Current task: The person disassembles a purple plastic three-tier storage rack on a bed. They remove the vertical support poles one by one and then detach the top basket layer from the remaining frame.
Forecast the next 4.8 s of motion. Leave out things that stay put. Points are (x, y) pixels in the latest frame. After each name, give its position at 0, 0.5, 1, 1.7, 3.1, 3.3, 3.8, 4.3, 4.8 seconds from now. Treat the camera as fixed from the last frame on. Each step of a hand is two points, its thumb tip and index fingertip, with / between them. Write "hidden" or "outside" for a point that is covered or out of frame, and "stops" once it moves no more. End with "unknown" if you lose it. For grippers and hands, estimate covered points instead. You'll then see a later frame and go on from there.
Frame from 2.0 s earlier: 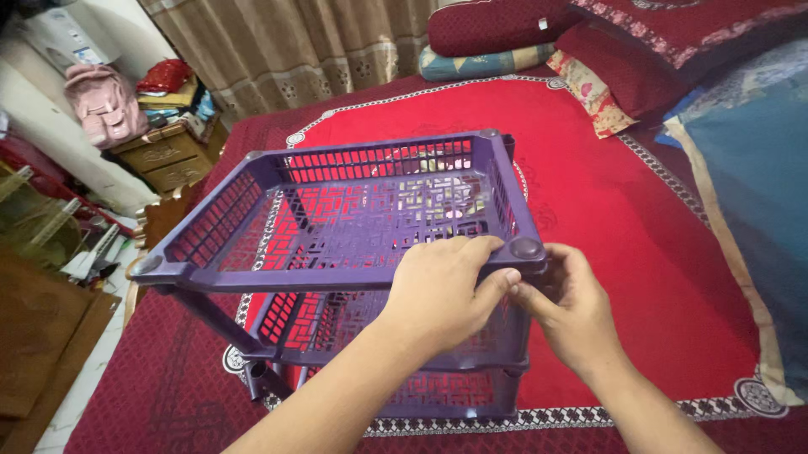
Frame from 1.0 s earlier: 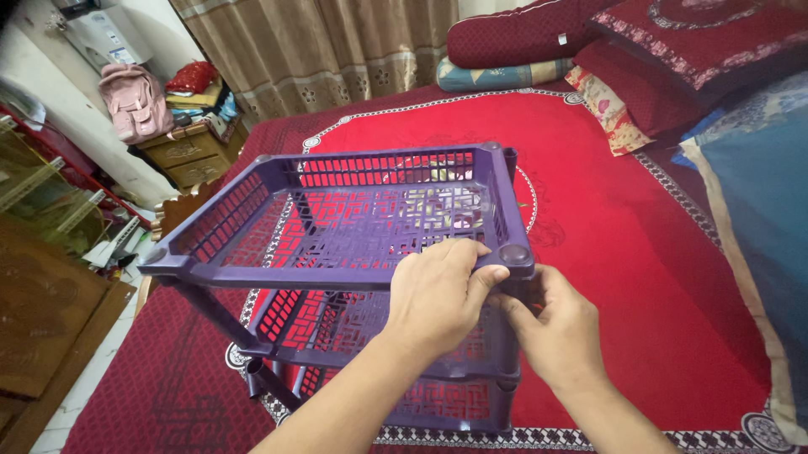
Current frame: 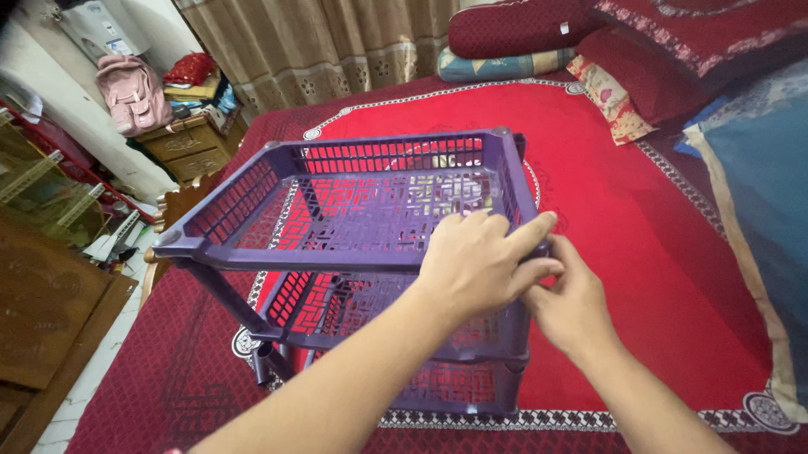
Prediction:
purple plastic basket tray: (360, 203) (365, 204) (342, 192) (353, 176) (335, 174) (326, 151) (351, 113) (318, 89) (293, 109)
left hand: (554, 267)/(542, 223) (547, 257)/(537, 234) (538, 137)/(519, 126) (521, 185)/(509, 157) (525, 228)/(511, 200) (515, 229)/(508, 208) (404, 192)/(369, 150) (303, 196)/(294, 190) (272, 183)/(272, 183)
right hand: (519, 280)/(530, 245) (511, 274)/(523, 247) (483, 272)/(503, 258) (478, 265)/(497, 251) (526, 149)/(480, 173) (497, 143)/(465, 167) (491, 157)/(490, 146) (494, 155)/(492, 137) (439, 136)/(446, 111)

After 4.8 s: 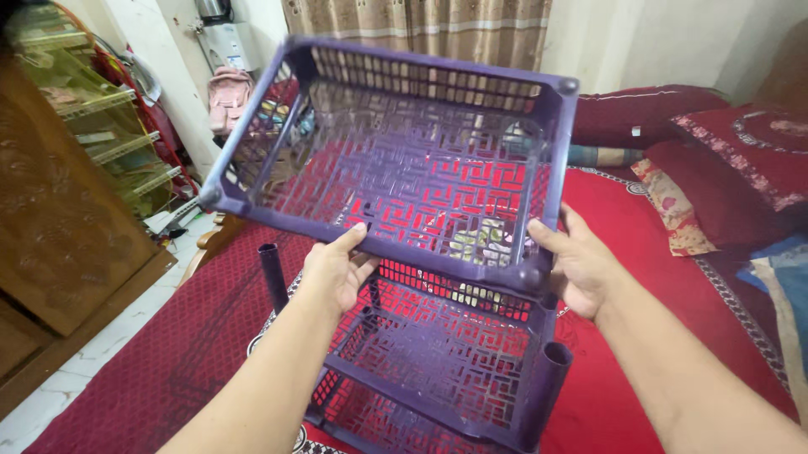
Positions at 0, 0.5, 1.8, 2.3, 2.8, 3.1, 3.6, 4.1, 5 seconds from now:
purple plastic basket tray: (401, 170) (369, 132) (219, 196) (219, 205) (252, 200) (235, 206) (238, 215) (214, 246) (191, 347)
left hand: (361, 228)/(357, 228) (338, 208)/(338, 205) (194, 249)/(203, 249) (223, 250)/(228, 251) (205, 311)/(221, 302) (136, 292)/(191, 295) (197, 317)/(208, 311) (184, 326)/(198, 329) (183, 407)/(193, 412)
right hand: (533, 222)/(538, 201) (501, 198)/(499, 169) (345, 167)/(369, 177) (274, 213)/(286, 226) (309, 212)/(315, 210) (297, 211)/(305, 205) (285, 220)/(292, 214) (302, 266)/(305, 258) (288, 291)/(288, 283)

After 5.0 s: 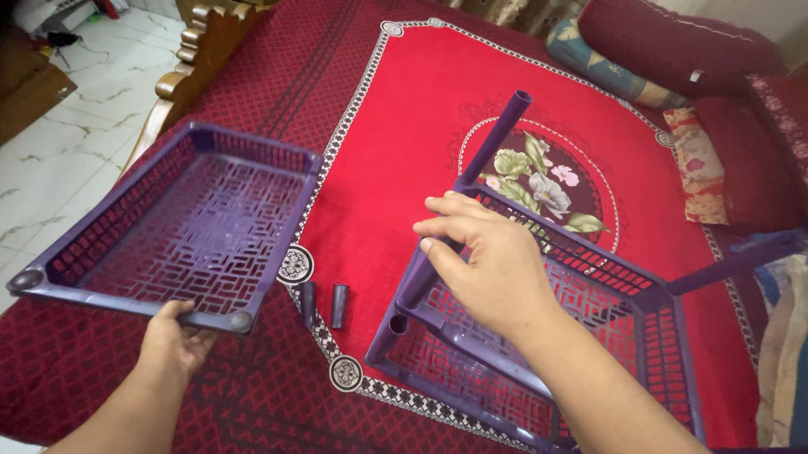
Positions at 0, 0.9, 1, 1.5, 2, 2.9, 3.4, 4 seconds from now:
purple plastic basket tray: (189, 230) (194, 247) (200, 243) stops
left hand: (188, 300)/(199, 302) (203, 337)/(176, 333) (219, 330)/(188, 328) (391, 243)/(376, 216) (436, 233)/(364, 179) (392, 333)/(357, 299) (611, 431)/(616, 383) (598, 414)/(614, 391)
right hand: (430, 247)/(423, 229) (433, 245)/(433, 202) (438, 247)/(440, 199) (563, 286)/(595, 226) (746, 424)/(746, 406) outside (781, 431)/outside (768, 374)/(798, 388)

